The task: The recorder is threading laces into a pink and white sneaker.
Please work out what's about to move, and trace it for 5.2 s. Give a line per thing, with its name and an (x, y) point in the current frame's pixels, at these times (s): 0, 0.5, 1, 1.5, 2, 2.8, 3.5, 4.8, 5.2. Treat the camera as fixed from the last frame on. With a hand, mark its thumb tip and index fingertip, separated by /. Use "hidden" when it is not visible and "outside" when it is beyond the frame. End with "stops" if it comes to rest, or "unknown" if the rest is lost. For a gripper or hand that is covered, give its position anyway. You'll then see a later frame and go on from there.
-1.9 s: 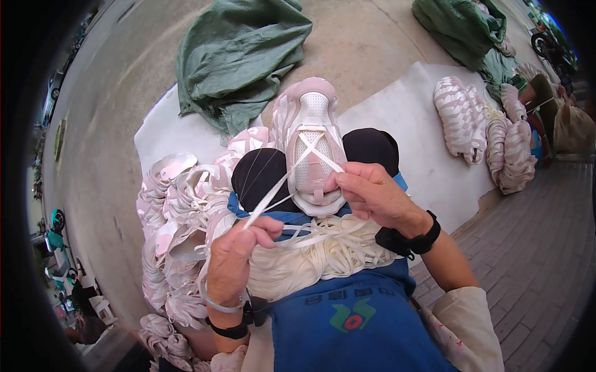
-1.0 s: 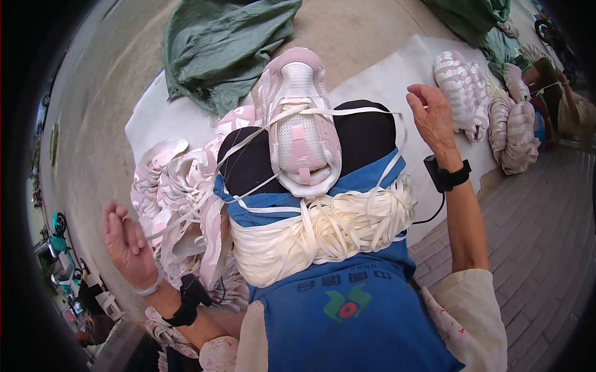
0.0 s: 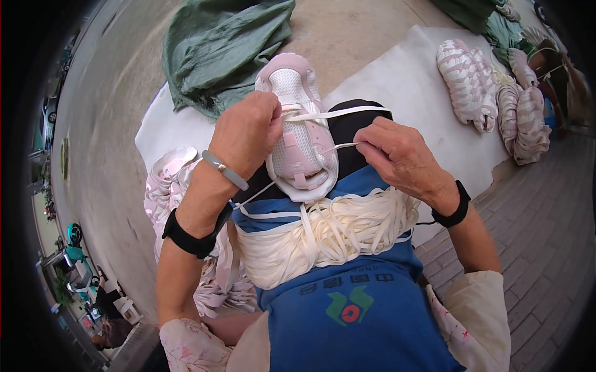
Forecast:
pink and white sneaker: (298, 130) (297, 130) (297, 130) (297, 130) (297, 130) (298, 128) (298, 129) (295, 128) (288, 123)
white flat shoelace: (303, 116) (296, 117) (291, 117) (286, 117) (287, 115) (290, 112) (290, 113) (283, 110) (273, 117)
left hand: (275, 122)/(272, 114) (253, 143)/(261, 131) (259, 146)/(263, 147) (260, 133)/(263, 140) (254, 137)/(258, 138) (261, 117)/(260, 114) (266, 119)/(261, 116) (284, 142)/(268, 114) (275, 137)/(261, 114)
right hand: (362, 149)/(360, 143) (351, 119)/(345, 102) (371, 155)/(367, 147) (323, 133)/(324, 129) (325, 117)/(327, 116) (323, 112)/(330, 116) (318, 115)/(325, 114) (314, 126)/(310, 119) (281, 133)/(287, 126)

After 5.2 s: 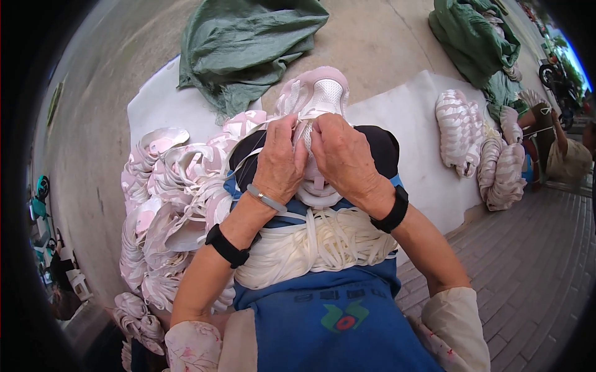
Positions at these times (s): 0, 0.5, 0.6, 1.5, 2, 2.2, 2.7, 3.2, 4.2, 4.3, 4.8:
pink and white sneaker: (315, 130) (316, 127) (315, 130) (323, 136) (323, 136) (323, 136) (323, 136) (320, 138) (320, 141) (320, 141) (318, 137)
white flat shoelace: (305, 121) (301, 123) (304, 125) (346, 157) (335, 155) (324, 153) (313, 160) (307, 160) (307, 162) (306, 162) (318, 156)
left hand: (300, 140)/(294, 115) (298, 142)/(297, 123) (297, 140)/(293, 129) (414, 259)/(410, 261) (312, 150)/(307, 169) (328, 152)/(333, 169) (298, 226)/(302, 233) (283, 238)/(286, 247) (248, 271)/(258, 285) (255, 272)/(263, 285) (339, 294)/(335, 291)
right hand: (311, 138)/(317, 133) (308, 135)/(316, 130) (313, 151)/(321, 151) (357, 167)/(335, 175) (340, 232)/(334, 245) (310, 243)/(311, 246) (328, 222)/(327, 217) (337, 142)/(343, 135) (341, 138)/(343, 129) (341, 139)/(343, 131) (313, 193)/(321, 187)

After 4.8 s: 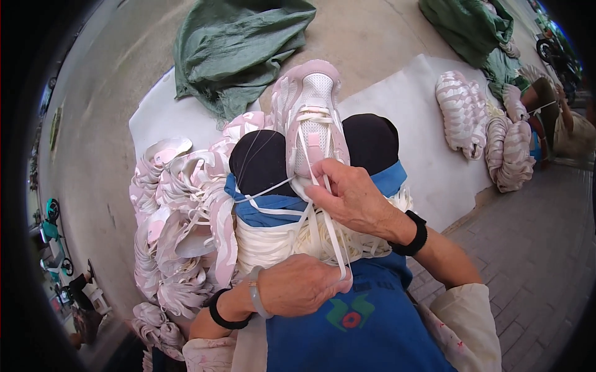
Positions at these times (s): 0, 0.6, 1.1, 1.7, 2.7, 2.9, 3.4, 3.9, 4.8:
white flat shoelace: (315, 149) (320, 114) (318, 122) (315, 138) (317, 124) (320, 124) (318, 124) (316, 124) (323, 125)
left hand: (345, 288)/(342, 285) (305, 119)/(304, 114) (298, 122)/(290, 127) (294, 137)/(328, 150) (97, 218)/(99, 207) (127, 182)/(138, 168) (288, 132)/(282, 134) (285, 131)/(272, 139) (336, 176)/(356, 182)
right hand: (312, 187)/(321, 180) (342, 166)/(334, 125) (327, 191)/(330, 171) (308, 213)/(311, 209) (417, 127)/(408, 129) (411, 130)/(410, 126) (345, 132)/(347, 128) (373, 146)/(371, 140) (326, 178)/(321, 124)

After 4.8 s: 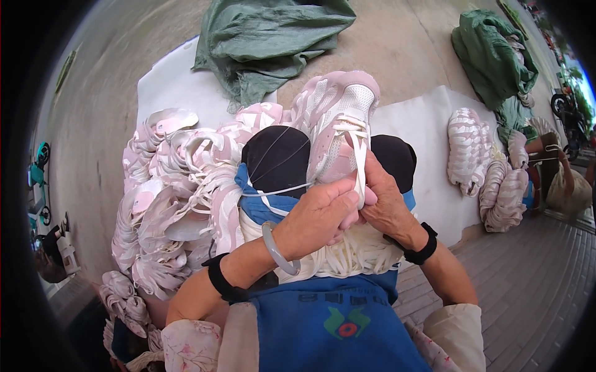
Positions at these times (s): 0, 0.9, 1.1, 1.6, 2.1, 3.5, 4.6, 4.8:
white flat shoelace: (354, 139) (349, 144) (346, 140) (353, 142) (342, 139) (345, 139) (344, 136) (342, 134)
left hand: (359, 194)/(373, 201) (289, 166)/(293, 179) (254, 146)/(251, 158) (261, 131)/(266, 127) (301, 141)/(298, 146) (318, 128)/(312, 133) (317, 145)/(319, 129) (311, 143)/(317, 130)
right hand: (342, 191)/(349, 137) (454, 159)/(442, 166) (498, 166)/(494, 169) (412, 173)/(405, 161) (399, 186)/(392, 171) (375, 189)/(378, 185) (373, 147)/(377, 147) (369, 143)/(375, 145)

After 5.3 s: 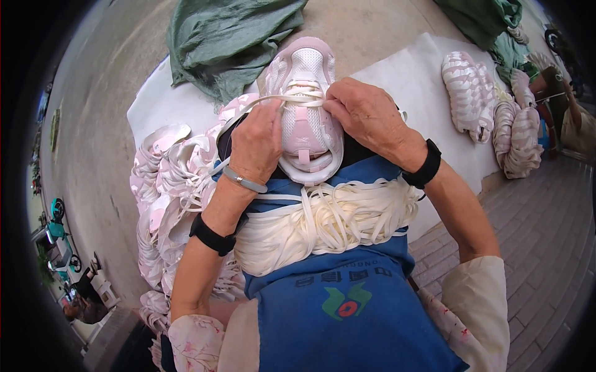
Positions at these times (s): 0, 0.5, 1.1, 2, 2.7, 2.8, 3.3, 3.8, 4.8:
white flat shoelace: (304, 99) (307, 95) (291, 99) (305, 98) (302, 99) (301, 98) (299, 97) (299, 98) (305, 96)
left hand: (277, 114)/(282, 100) (284, 113)/(290, 105) (303, 162)/(304, 154) (286, 126)/(285, 122) (290, 126)/(292, 118) (289, 126)/(291, 118) (294, 119)/(292, 115) (295, 122)/(294, 118) (296, 124)/(293, 120)
right hand: (327, 110)/(337, 105) (332, 127)/(338, 115) (331, 123)/(332, 115) (326, 129)/(328, 124) (316, 121)/(322, 124) (316, 122)/(321, 124) stops

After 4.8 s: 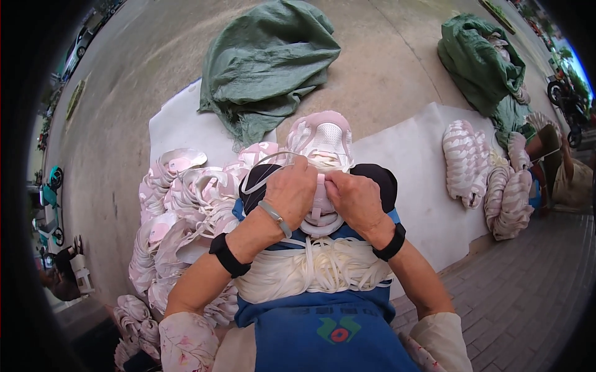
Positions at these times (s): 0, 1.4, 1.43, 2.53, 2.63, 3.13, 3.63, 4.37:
white flat shoelace: (322, 160) (320, 163) (321, 163) (326, 178) (327, 178) (320, 164) stops
left hand: (311, 182)/(309, 179) (305, 181)/(306, 177) (306, 181)/(307, 177) (394, 267)/(407, 258) (423, 300)/(434, 295) (310, 186)/(309, 175) (311, 181)/(312, 173) (311, 181)/(310, 176)
right hand: (328, 182)/(330, 182) (327, 186)/(328, 182) (327, 186)/(327, 182) (373, 160)/(369, 160) (372, 159)/(370, 158) (339, 178)/(337, 174) (338, 184)/(342, 183) (336, 183)/(342, 187)

